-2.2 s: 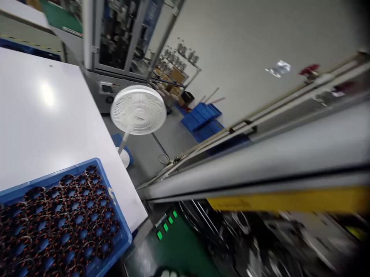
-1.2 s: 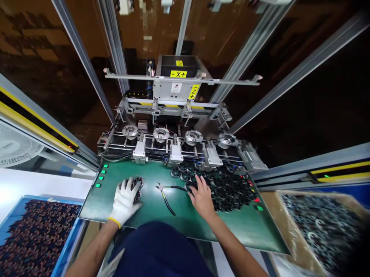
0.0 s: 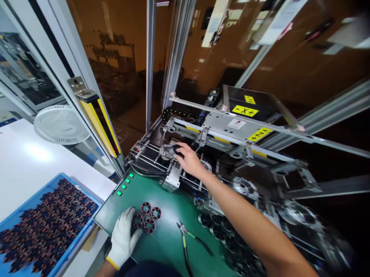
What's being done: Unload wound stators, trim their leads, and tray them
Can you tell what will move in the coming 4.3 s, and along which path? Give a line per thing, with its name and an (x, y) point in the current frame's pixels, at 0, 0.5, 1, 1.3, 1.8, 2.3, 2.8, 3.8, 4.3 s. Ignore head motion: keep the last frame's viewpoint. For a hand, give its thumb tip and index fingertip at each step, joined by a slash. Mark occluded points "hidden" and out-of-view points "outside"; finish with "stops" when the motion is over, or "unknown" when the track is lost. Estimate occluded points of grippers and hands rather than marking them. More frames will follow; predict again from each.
unwound black stator core: (177, 150) (169, 149) stops
unwound black stator core: hidden hidden hidden hidden hidden outside outside (204, 165) (204, 166)
right hand: (174, 158)/(174, 157) (168, 153)/(168, 151) (168, 153)/(168, 151) (174, 157)/(168, 153) (169, 238)/(168, 223) outside outside (205, 171)/(202, 169) (243, 199)/(232, 185)

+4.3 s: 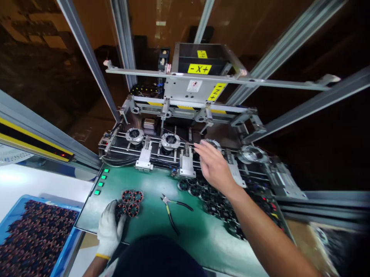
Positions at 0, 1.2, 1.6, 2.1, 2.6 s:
unwound black stator core: hidden (230, 148) (217, 144) (215, 143) (216, 146)
right hand: (202, 158)/(192, 149) (226, 153)/(226, 152) (218, 149)/(213, 148) (221, 150)/(212, 145) (225, 169)/(224, 155)

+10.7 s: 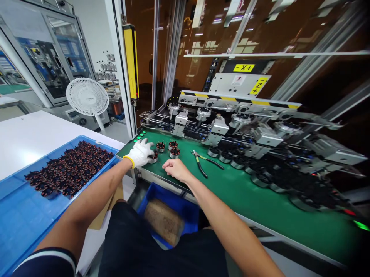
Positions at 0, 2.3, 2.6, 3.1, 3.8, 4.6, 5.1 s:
copper-wound stator: (173, 146) (173, 146) (173, 146) (173, 146) (176, 147) (180, 159) (179, 163)
copper-wound stator: (153, 156) hidden (139, 156) stops
copper-wound stator: (161, 147) (153, 156) (150, 162) stops
copper-wound stator: (175, 153) (175, 153) (174, 154) (164, 159) (159, 158) stops
left hand: (155, 161)/(153, 158) (157, 164)/(155, 157) (172, 158)/(174, 152) (166, 164)/(160, 156) (176, 159)/(173, 155) (182, 165)/(176, 158) (180, 173)/(178, 165)
right hand: (160, 166)/(162, 168) (173, 169)/(173, 169) (177, 151)/(175, 154) (170, 172)/(171, 174) (174, 145)/(173, 149) (195, 177)/(193, 176) (195, 167)/(203, 157)

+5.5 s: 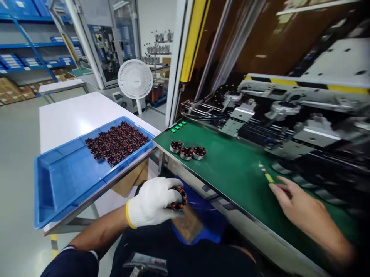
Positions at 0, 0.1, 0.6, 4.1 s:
green-handled wire cutters: (275, 183) (278, 185) (217, 253) (204, 249)
copper-wound stator: (176, 198) (175, 197) (189, 201) hidden
copper-wound stator: (176, 146) (176, 146) (176, 146) (181, 193)
left hand: (184, 217)/(178, 200) (183, 213)/(177, 199) (189, 210)/(186, 202) (186, 203)/(183, 192)

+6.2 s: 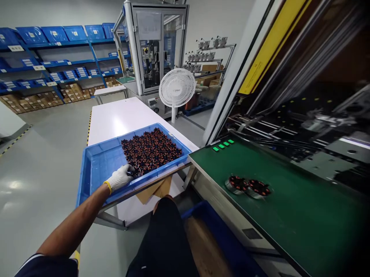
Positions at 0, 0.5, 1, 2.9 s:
copper-wound stator: (237, 184) (237, 184) (225, 198) (126, 178)
left hand: (129, 178)/(132, 173) (227, 191)/(238, 182) (234, 213)/(226, 207) (124, 183)/(130, 181)

